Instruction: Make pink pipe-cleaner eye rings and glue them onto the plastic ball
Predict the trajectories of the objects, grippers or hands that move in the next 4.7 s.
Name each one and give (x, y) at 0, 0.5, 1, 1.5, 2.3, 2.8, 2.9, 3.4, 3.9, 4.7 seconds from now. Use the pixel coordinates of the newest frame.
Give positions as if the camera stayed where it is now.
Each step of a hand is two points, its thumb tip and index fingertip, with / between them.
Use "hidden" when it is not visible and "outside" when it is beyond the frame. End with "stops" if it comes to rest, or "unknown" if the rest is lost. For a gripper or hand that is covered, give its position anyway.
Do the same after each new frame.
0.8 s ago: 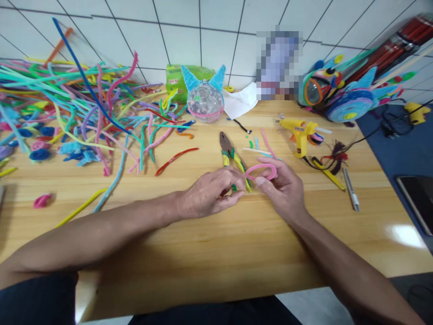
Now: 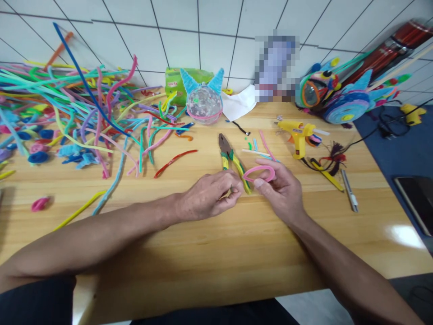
pink pipe-cleaner loop: (260, 172) (260, 172) (259, 174) (238, 149) (243, 159) (249, 173) (247, 168) stops
left hand: (236, 191)/(239, 196) (238, 181)/(238, 180) (242, 181)/(238, 177) (232, 159)/(224, 164) (234, 168)/(229, 172) (237, 179)/(231, 184) (235, 176)/(230, 180) stops
right hand: (252, 179)/(253, 163) (252, 179)/(253, 162) (251, 180)/(252, 163) (235, 189)/(231, 168) (248, 185)/(247, 186) (267, 164)/(269, 166) (266, 161)/(269, 165) (265, 166)/(269, 167) (276, 164)/(278, 167) (277, 165)/(281, 165)

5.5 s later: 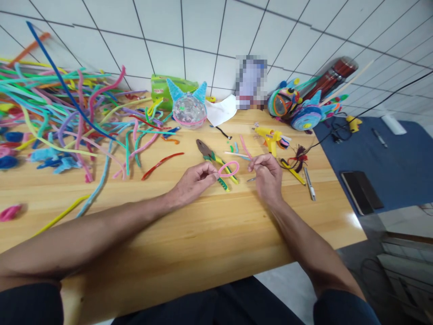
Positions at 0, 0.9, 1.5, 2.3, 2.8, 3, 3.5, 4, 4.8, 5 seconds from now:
pink pipe-cleaner loop: (229, 169) (229, 169) (229, 170) (232, 183) (218, 201) (218, 201) (217, 201) (217, 201) (222, 192) (230, 190)
left hand: (221, 176)/(215, 180) (219, 176)/(216, 180) (219, 176)/(216, 180) (221, 187)/(216, 191) (220, 181)/(222, 183) (215, 182)/(217, 187) (214, 180)/(216, 182) (213, 174)/(212, 182) (225, 182)/(221, 183) (225, 193)/(223, 189)
right hand: (253, 165)/(256, 165) (251, 167)/(255, 165) (250, 166)/(254, 166) (246, 168)/(247, 167) (232, 184)/(225, 176) (226, 189)/(219, 179) (226, 187)/(221, 176) (223, 198)/(230, 199) (229, 189)/(229, 192) (226, 192)/(229, 192)

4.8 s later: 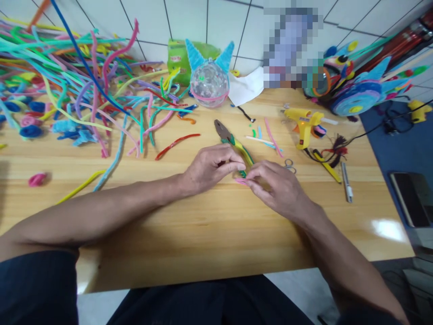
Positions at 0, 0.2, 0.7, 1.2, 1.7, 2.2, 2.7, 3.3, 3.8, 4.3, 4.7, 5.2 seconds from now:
pink pipe-cleaner loop: (241, 181) (252, 179) (246, 181) (249, 180) (248, 179) (251, 179) hidden hidden (255, 179) (256, 180) (254, 178) (252, 175)
left hand: (247, 170)/(242, 171) (247, 182)/(244, 178) (246, 190)/(245, 185) (245, 193)/(246, 189) (246, 192)/(246, 188) (247, 190)/(247, 185) (248, 191)/(246, 185) (248, 191)/(246, 186) (246, 175)/(250, 174) (248, 186)/(250, 184) (251, 193)/(246, 193) (256, 210)/(239, 202)
right hand: (249, 179)/(250, 182) (247, 181)/(251, 182) (243, 188)/(249, 193) (245, 192)/(250, 196) (245, 189)/(247, 194) (249, 188)/(254, 174) (249, 189)/(243, 177) (249, 189)/(240, 182) (264, 169)/(263, 165) (252, 179)/(251, 178) (249, 180)/(244, 180) (247, 193)/(236, 191)

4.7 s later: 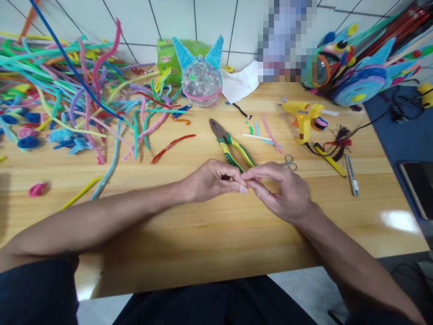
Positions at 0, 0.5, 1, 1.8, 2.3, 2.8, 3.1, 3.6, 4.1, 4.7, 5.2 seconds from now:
small metal scissors: (288, 162) (288, 162) (288, 162) (288, 162) (283, 170) (262, 174) (248, 173) (248, 189) (256, 168) (253, 171) (254, 172)
left hand: (249, 193)/(244, 193) (253, 211)/(237, 202) (251, 217)/(238, 208) (244, 183)/(245, 187) (243, 173)/(240, 175) (250, 183)/(248, 172) (251, 170)/(245, 175) (257, 184)/(247, 187) (238, 168)/(241, 169) (238, 170)/(239, 171) (240, 171)/(240, 172)
right hand: (246, 179)/(240, 180) (245, 193)/(232, 192) (243, 197)/(236, 210) (278, 154)/(271, 154) (283, 169)/(284, 171) (260, 175)/(259, 178) (250, 167)/(246, 175) (248, 197)/(249, 198) (266, 180)/(258, 174) (264, 179)/(253, 175) (263, 179)/(252, 176)

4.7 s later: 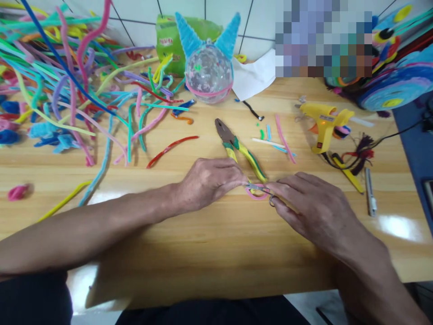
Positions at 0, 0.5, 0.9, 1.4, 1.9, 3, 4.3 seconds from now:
left hand: (245, 185)/(246, 184) (248, 186)/(247, 187) (247, 189)/(248, 188) (244, 186)/(248, 189) (243, 187)/(249, 190) (245, 188)/(247, 189) (244, 169)/(239, 172)
right hand: (274, 194)/(262, 189) (273, 195)/(260, 189) (272, 197)/(254, 191) (269, 200)/(251, 194) (268, 205)/(249, 196) (268, 201)/(249, 195) (289, 173)/(289, 175)

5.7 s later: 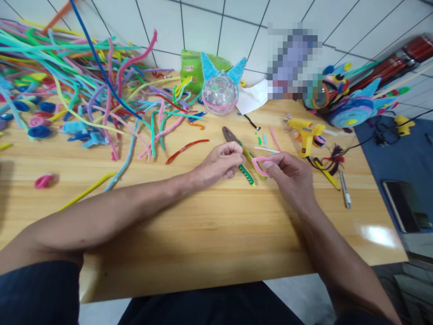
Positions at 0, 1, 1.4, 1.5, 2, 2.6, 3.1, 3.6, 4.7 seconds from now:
pink pipe-cleaner loop: (262, 166) (240, 189) (238, 191) stops
left hand: (247, 161)/(237, 159) (265, 167)/(251, 171) (256, 153)/(246, 165) stops
right hand: (261, 161)/(261, 167) (255, 169)/(257, 176) (257, 169)/(261, 177) (254, 168)/(257, 172) (249, 169)/(251, 169) (255, 167)/(252, 172) (255, 165)/(251, 170) stops

